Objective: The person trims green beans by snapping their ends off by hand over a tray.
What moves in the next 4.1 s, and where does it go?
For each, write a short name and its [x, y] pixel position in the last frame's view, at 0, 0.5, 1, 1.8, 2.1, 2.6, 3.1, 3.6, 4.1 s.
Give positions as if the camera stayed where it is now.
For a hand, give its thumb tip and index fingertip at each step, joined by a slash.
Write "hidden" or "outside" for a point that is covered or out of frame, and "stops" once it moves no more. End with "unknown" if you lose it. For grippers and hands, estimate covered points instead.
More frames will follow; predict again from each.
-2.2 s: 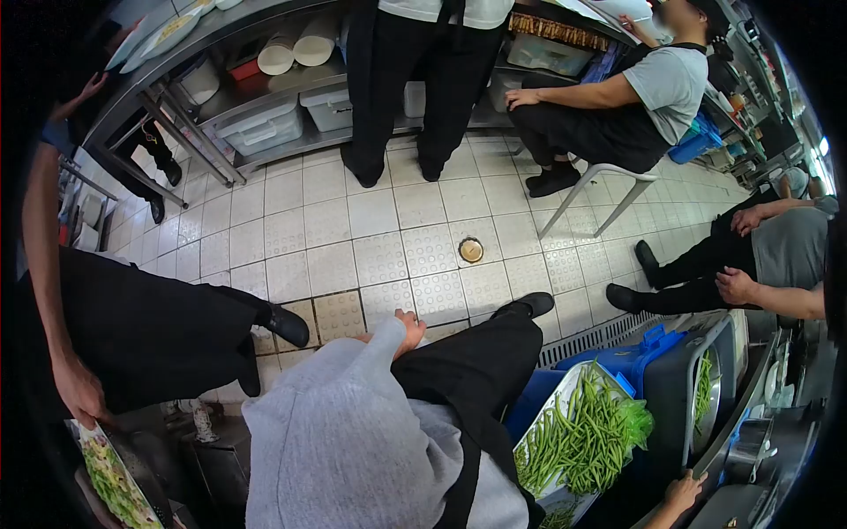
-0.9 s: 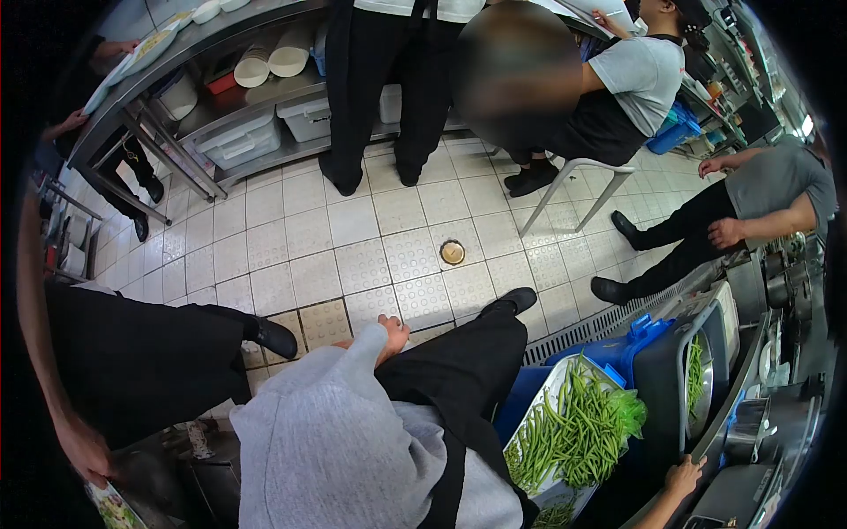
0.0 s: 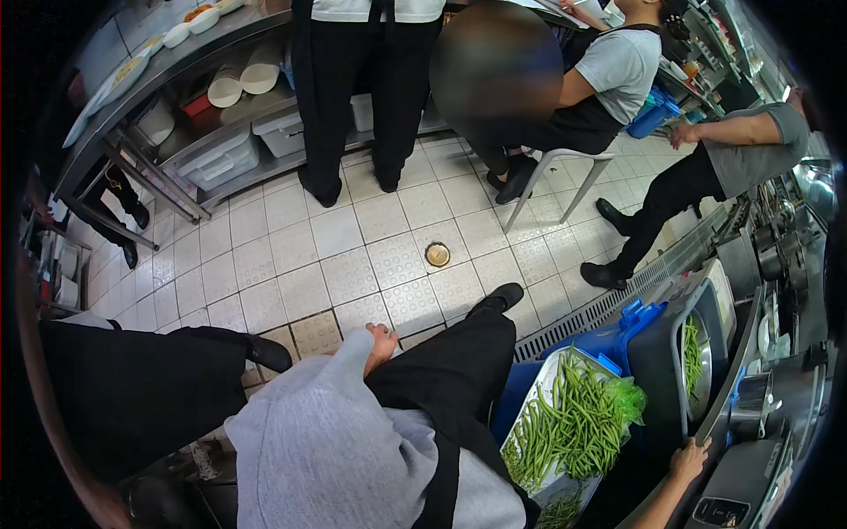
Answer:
handful of green beans: hidden hidden hidden hidden hidden hidden hidden [548, 480] [562, 466]
left hand: [393, 335]/[384, 333] [392, 334]/[383, 332] [395, 335]/[387, 331] [389, 327]/[382, 325] [397, 330]/[390, 326] [542, 339]/[554, 331] [547, 479]/[559, 482] [543, 478]/[547, 477] [577, 461]/[573, 468]
right hand: [683, 455]/[691, 442] [684, 454]/[690, 443] [688, 452]/[691, 445] [680, 453]/[702, 445] [664, 465]/[678, 461] [542, 482]/[551, 478] [549, 486]/[548, 489] [548, 491]/[551, 489] [542, 483]/[541, 477]

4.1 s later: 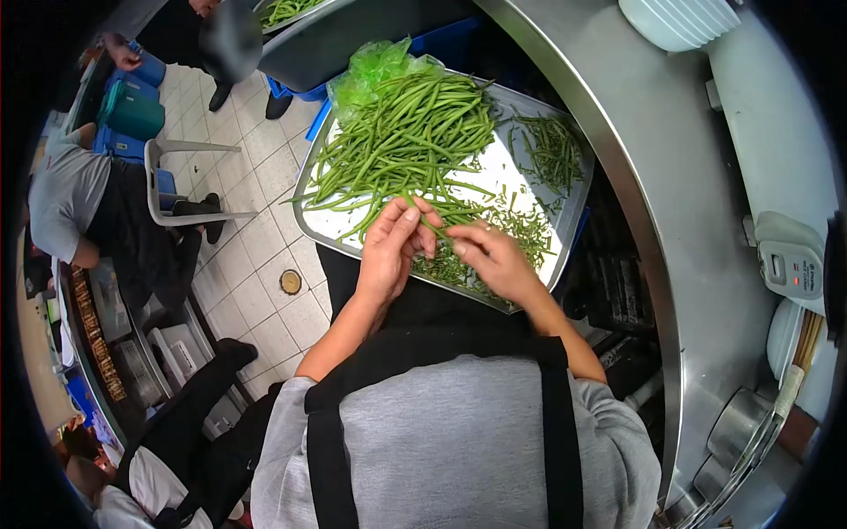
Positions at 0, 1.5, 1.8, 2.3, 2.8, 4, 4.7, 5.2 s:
handful of green beans: [426, 222] [462, 252] [397, 211] [387, 212] [379, 218] [425, 229] [380, 210] [383, 218]
green bean: hidden hidden hidden [430, 229] [438, 198] hidden hidden hidden
green bean: hidden hidden hidden hidden hidden [441, 221] [424, 227] [442, 213]
left hand: [411, 208]/[426, 209] [477, 259]/[477, 249] [402, 201]/[417, 208] [387, 200]/[402, 205] [386, 213]/[407, 211] [433, 229]/[435, 214] [403, 194]/[407, 198] [405, 208]/[413, 204]
right hand: [461, 243]/[454, 240] [492, 240]/[493, 238] [496, 219]/[491, 206] [464, 248]/[466, 244] [474, 189]/[469, 192] [461, 219]/[462, 211] [440, 259]/[444, 251] [478, 206]/[474, 206]

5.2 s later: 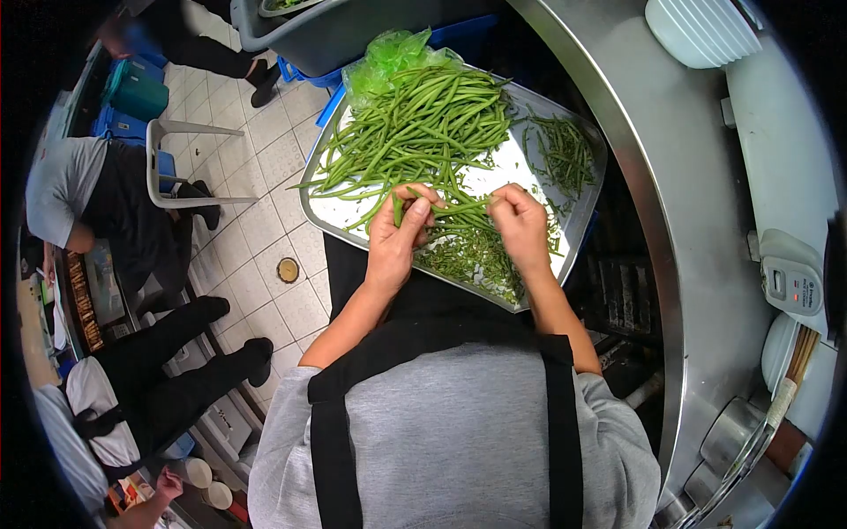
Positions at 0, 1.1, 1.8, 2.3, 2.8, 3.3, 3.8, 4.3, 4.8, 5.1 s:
handful of green beans: [400, 209] [449, 232] [410, 209] [395, 210] [452, 231] [420, 213] [419, 218] [397, 207] [462, 244] [405, 207]
green bean: hidden [464, 225] [452, 229] [436, 225] hidden hidden hidden hidden hidden hidden
green bean: hidden hidden hidden hidden [474, 224] [459, 237] [464, 224] hidden hidden hidden
green bean: hidden hidden hidden hidden hidden hidden hidden hidden [482, 237] [446, 189]
left hand: [423, 201]/[431, 197] [458, 238]/[459, 221] [436, 204]/[446, 211] [414, 204]/[425, 215] [459, 236]/[464, 215] [449, 207]/[458, 213] [448, 211]/[453, 212] [421, 200]/[424, 204] [475, 251]/[480, 233] [433, 200]/[441, 201]
right hand: [492, 203]/[488, 203] [483, 232]/[483, 224] [475, 246]/[471, 242] [540, 190]/[530, 200] [497, 229]/[499, 221] [506, 222]/[498, 211] [495, 225]/[491, 223] [506, 224]/[512, 220] [504, 239]/[505, 237] [534, 204]/[529, 193]

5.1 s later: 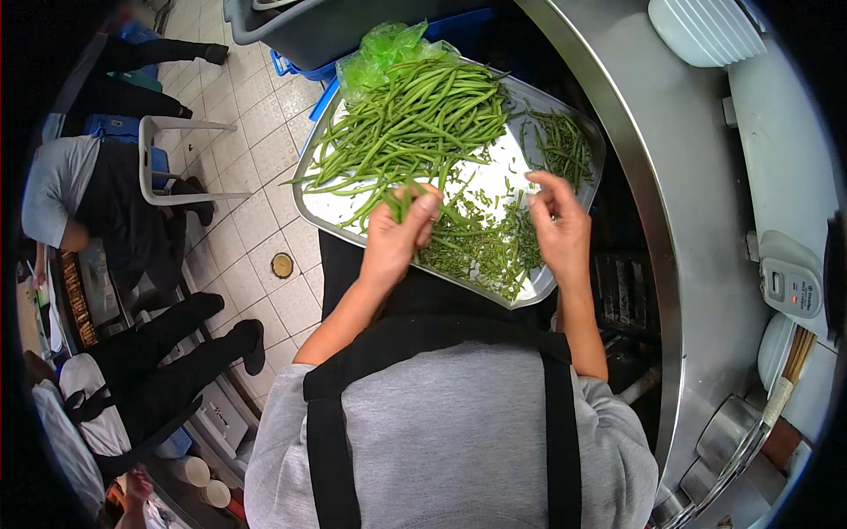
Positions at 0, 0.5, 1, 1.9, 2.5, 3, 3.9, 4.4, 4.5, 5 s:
handful of green beans: [400, 204] [386, 197] [376, 200] [406, 210] [396, 206] [382, 223] [382, 212] [392, 217] [405, 221] [420, 232]
green bean: [442, 185] [446, 206] hidden hidden hidden hidden hidden hidden hidden hidden
left hand: [429, 196]/[437, 197] [411, 187]/[422, 186] [405, 193]/[407, 199] [439, 202]/[446, 206] [422, 193]/[432, 193] [408, 211]/[421, 218] [403, 186]/[415, 183] [413, 196]/[430, 193] [433, 207]/[450, 206] [455, 229]/[463, 244]
right hand: [532, 201]/[527, 189] [483, 219]/[478, 221] [489, 178]/[482, 173] [496, 202]/[494, 196] [472, 223]/[465, 228] [487, 212]/[488, 206] [469, 240]/[464, 236] [472, 227]/[467, 230] [477, 219]/[472, 223] [478, 227]/[467, 213]

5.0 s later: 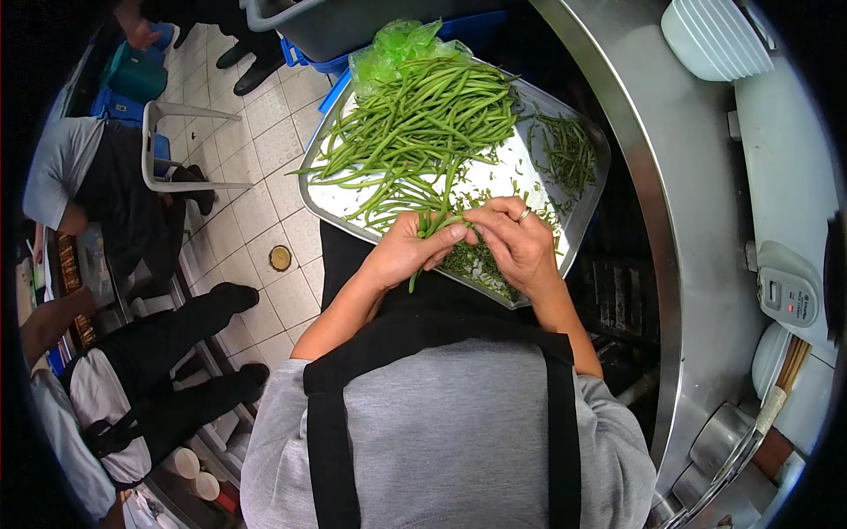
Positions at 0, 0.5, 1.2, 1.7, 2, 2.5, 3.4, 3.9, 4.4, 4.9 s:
handful of green beans: [429, 227] [396, 206] [427, 210] [441, 220] [396, 203] [392, 210] [380, 213] [408, 204] [427, 213] [413, 205]
green bean: hidden hidden [454, 187] [454, 253] [436, 221] [442, 213] hidden hidden hidden hidden
left hand: [464, 227]/[470, 242] [416, 181]/[426, 194] [451, 205]/[456, 215] [467, 219]/[470, 229] [413, 184]/[430, 180] [413, 196]/[427, 192] [382, 176]/[395, 182] [435, 192]/[441, 193] [454, 212]/[453, 217] [440, 195]/[444, 200]
right hand: [486, 226]/[477, 211] [468, 201]/[473, 200] [477, 206]/[474, 190] [517, 172]/[505, 175] [469, 232]/[463, 228] [473, 226]/[470, 220] [488, 191]/[492, 189] [463, 215]/[473, 213] [479, 205]/[469, 192] [481, 212]/[471, 210]

